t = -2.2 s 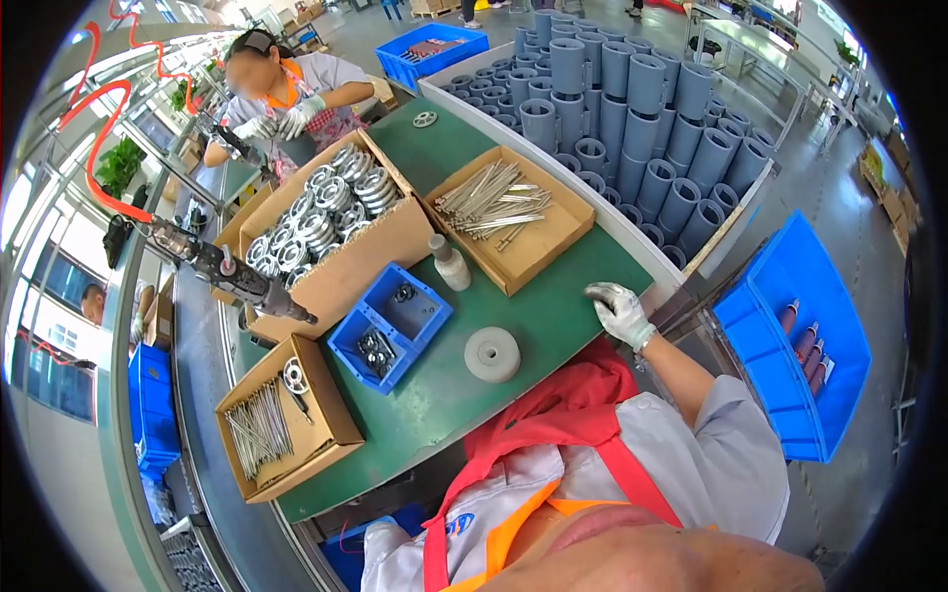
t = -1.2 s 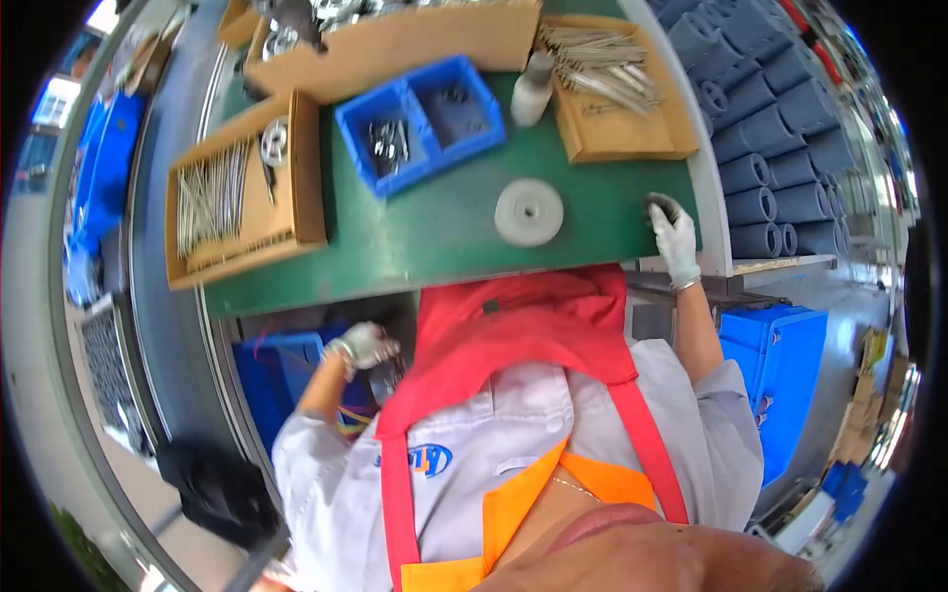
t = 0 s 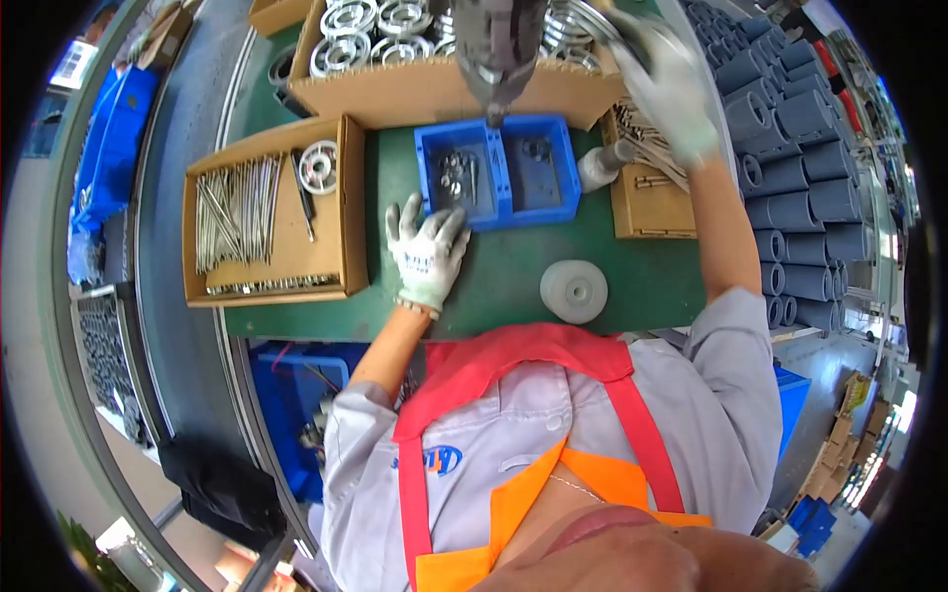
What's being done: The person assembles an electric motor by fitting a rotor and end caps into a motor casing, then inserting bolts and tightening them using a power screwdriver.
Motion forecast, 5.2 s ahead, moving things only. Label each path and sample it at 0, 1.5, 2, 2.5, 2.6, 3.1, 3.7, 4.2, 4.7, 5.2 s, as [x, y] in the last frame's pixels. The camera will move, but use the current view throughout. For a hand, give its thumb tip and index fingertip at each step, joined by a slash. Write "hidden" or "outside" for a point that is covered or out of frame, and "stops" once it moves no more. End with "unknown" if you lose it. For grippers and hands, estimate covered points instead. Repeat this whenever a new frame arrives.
silver metal end cap: [595, 22] [587, 283] [584, 297] [586, 291] [586, 292] [585, 293] [564, 276] [565, 275] [547, 293] [559, 291]
red rotor with copper windings: [755, 425] [755, 425] [755, 425] [724, 402] [726, 406] [796, 407] [671, 315] [673, 331] [587, 286] [582, 262]
left hand: [464, 231]/[461, 211] [554, 289]/[582, 264] [585, 310]/[603, 264] [587, 304]/[600, 262] [588, 306]/[601, 263] [584, 306]/[600, 261] [567, 311]/[552, 242] [568, 306]/[560, 244] [573, 308]/[554, 242] [571, 310]/[544, 239]
right hand: [620, 42]/[612, 20] [669, 322]/[672, 307] [807, 416]/[813, 410] [739, 386]/[744, 392] [736, 394]/[740, 394] [815, 408]/[811, 384] [654, 327]/[674, 289] [668, 332]/[684, 312] [573, 283]/[574, 259] [632, 266]/[614, 202]

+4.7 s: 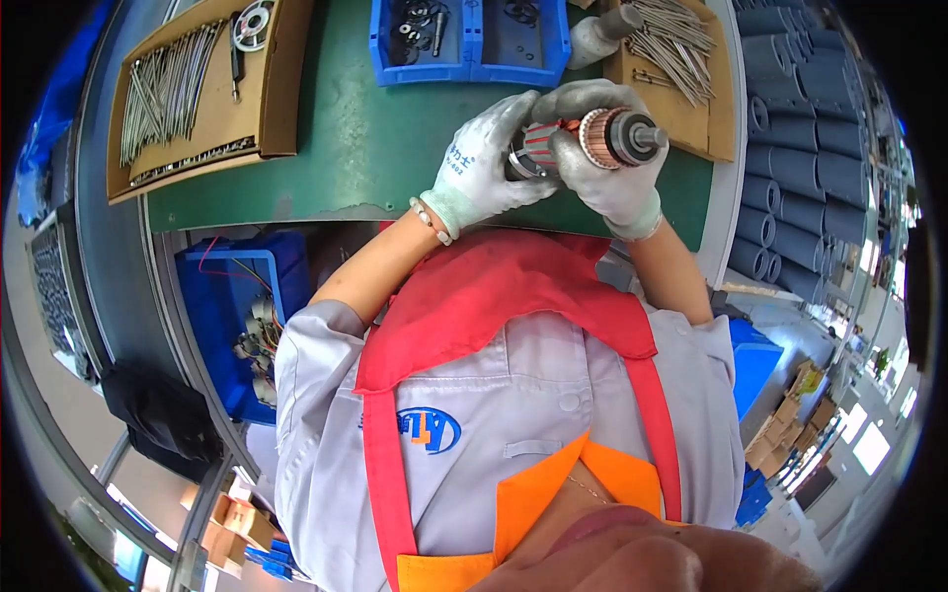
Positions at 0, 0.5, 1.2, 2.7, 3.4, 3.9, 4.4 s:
silver metal end cap: [520, 160] [535, 161] hidden [574, 140] [574, 140] [562, 150] hidden
red rotor with copper windings: [581, 142] [571, 131] hidden [595, 124] stops
gray stepped metal guide sleeve: [601, 36] [601, 36] [657, 69] [700, 87] [700, 87] hidden hidden
gray cylindrical motor casing: hidden hidden hidden [708, 223] [735, 350] hidden [761, 142]
left hand: [552, 187]/[535, 102] [547, 192]/[522, 99] [541, 165]/[548, 143] [657, 238]/[671, 148] [635, 400]/[721, 235] unknown
right hand: [560, 140]/[565, 105] [650, 120]/[626, 47] [685, 165]/[712, 56] [700, 268]/[704, 237] [741, 269]/[766, 212] [617, 163]/[645, 51] [721, 128]/[752, 11]

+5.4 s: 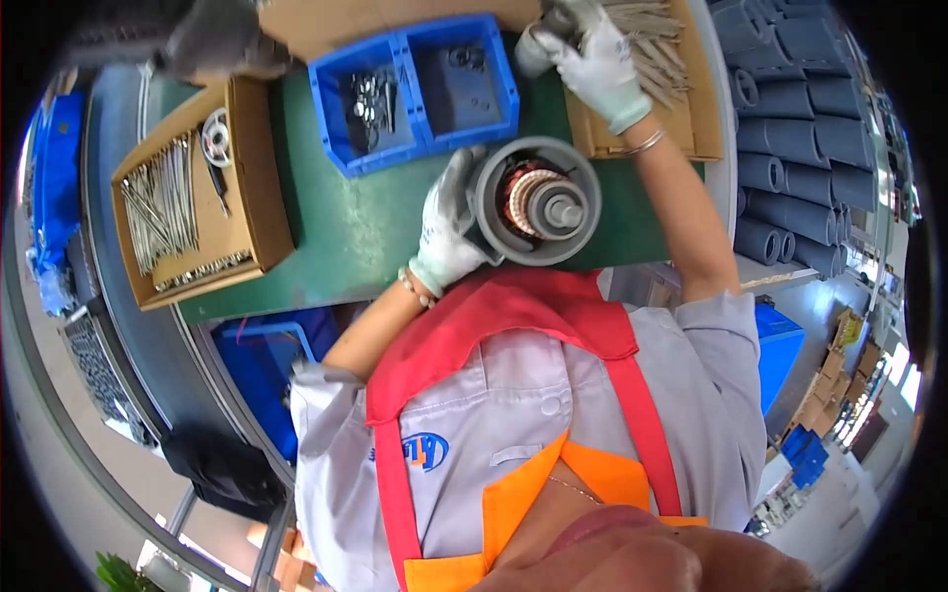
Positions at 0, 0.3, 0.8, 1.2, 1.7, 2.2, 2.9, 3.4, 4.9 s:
red rotor with copper windings: [542, 203] [542, 203] [550, 209] [554, 203] [555, 183] stops
gray stepped metal guide sleeve: [547, 40] [560, 23] stops
gray cylindrical motor casing: [533, 201] [531, 205] [525, 202] [527, 202] [503, 202] stops
perforated end cap with colored wires: hidden hidden hidden hidden hidden hidden [258, 362] [337, 265] [692, 152]
left hand: [513, 231]/[478, 161] [517, 215]/[486, 141] [511, 206]/[495, 144] [494, 201]/[488, 145] [272, 376]/[261, 371] [297, 385]/[299, 392] [249, 412]/[249, 395] [292, 375]/[298, 324] [569, 232]/[536, 118]
right hand: [544, 34]/outside [590, 249]/[574, 99] [539, 252]/[542, 123] [563, 105]/[544, 47] [485, 51]/[465, 39] [457, 44]/[452, 28] [452, 76]/[451, 57] [476, 31]/[466, 26] [647, 234]/[735, 81]

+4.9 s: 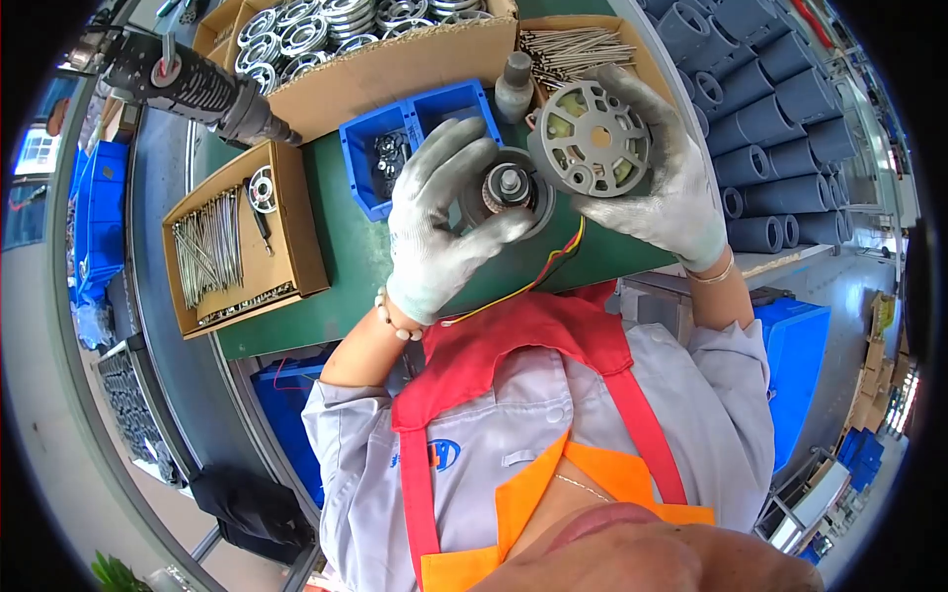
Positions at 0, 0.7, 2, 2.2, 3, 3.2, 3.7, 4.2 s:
perforated end cap with colored wires: [591, 139] [548, 157] [507, 184] stops
long steel bolt: hidden hidden hidden hidden [346, 64] [392, 46] [492, 71] [524, 101]
long steel bolt: hidden hidden hidden hidden hidden [623, 78] [643, 176] [549, 233]
left hand: [524, 225]/[484, 148] [513, 271]/[453, 111] [239, 225]/[232, 225] [219, 238]/[225, 245] [387, 92]/[390, 42] [420, 78]/[432, 35] [480, 118]/[495, 83] [478, 150]/[499, 132]
right hand: [579, 210]/[605, 77] [571, 253]/[539, 79] [555, 263]/[525, 106] [692, 74]/[688, 36] [590, 112]/[587, 107] [623, 67]/[628, 57] [729, 158]/[720, 121] [550, 240]/[526, 215]

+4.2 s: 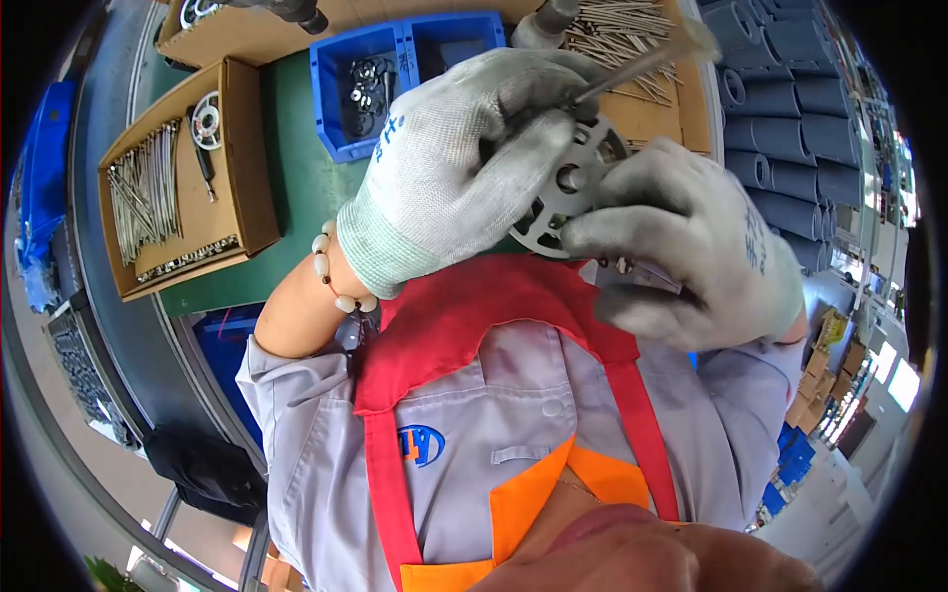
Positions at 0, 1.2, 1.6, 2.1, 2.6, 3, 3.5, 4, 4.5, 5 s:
long steel bolt: [622, 75] [641, 95] [627, 91] [556, 116] [612, 104] hidden hidden hidden hidden hidden
long steel bolt: [619, 265] hidden hidden hidden [580, 244] hidden hidden hidden hidden hidden
left hand: [538, 120]/[570, 101] [553, 136]/[565, 107] [557, 131]/[567, 101] [548, 133]/[565, 104] [552, 199]/[564, 121] [553, 257]/[534, 80] [536, 257]/[539, 85] [538, 251]/[541, 88] [541, 257]/[541, 102] [542, 220]/[525, 103]
right hand: [614, 271]/[594, 234] [601, 293]/[595, 221] [598, 290]/[589, 222] [596, 286]/[592, 236] [627, 139]/[601, 67] [587, 156]/[566, 84] [593, 184]/[557, 109] [593, 189]/[560, 120] [593, 167]/[567, 106] [584, 161]/[575, 119]

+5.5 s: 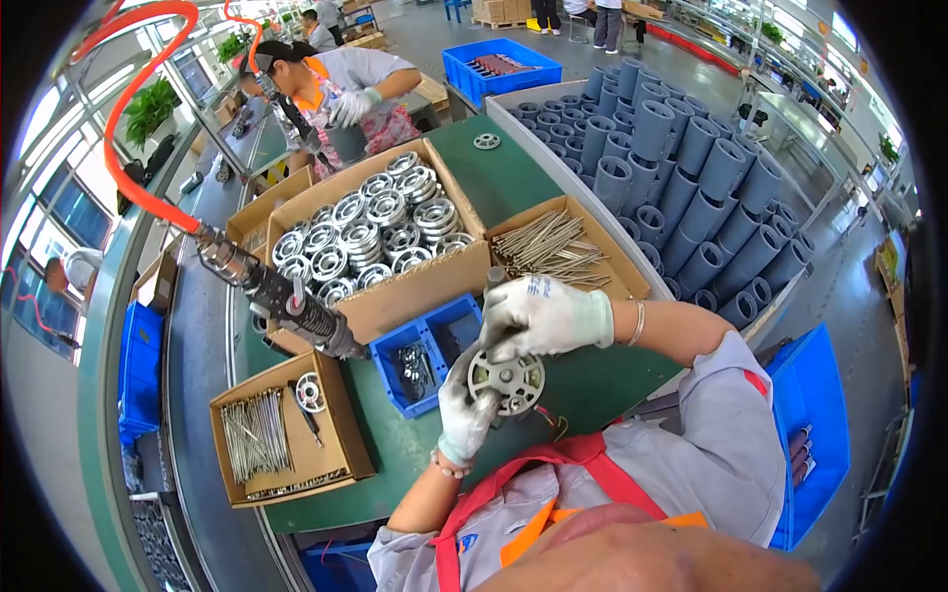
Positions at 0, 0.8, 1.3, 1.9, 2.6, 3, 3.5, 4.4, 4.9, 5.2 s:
gray cylindrical motor casing: [504, 408] [509, 411] [512, 414] [514, 413] [527, 398] hidden hidden [531, 401] [523, 426] [486, 432]
perforated end cap with colored wires: [507, 376] [503, 375] [503, 380] [506, 378] [498, 377] hidden hidden [507, 379] [508, 377] [410, 437]
black pneumatic screwdriver: [284, 297] [282, 274] [547, 318] [510, 286] [378, 257] [423, 333] [446, 352] [414, 278] [319, 221] [319, 221]
left hand: [494, 395]/[481, 346] [488, 389]/[482, 345] [491, 384]/[481, 346] [490, 390]/[480, 348] [477, 387]/[464, 349] [471, 402]/[454, 376] [445, 377]/[444, 350] [491, 389]/[448, 348] [533, 414]/[505, 362] [466, 469]/[428, 397]
right hand: [499, 362]/[495, 345] [302, 351]/[300, 314] [511, 407]/[482, 373] [474, 371]/[446, 318] [449, 338]/[432, 296] [484, 420]/[458, 379] [494, 439]/[459, 402] [444, 342]/[425, 306] [545, 367]/[520, 339] [542, 382]/[508, 361]

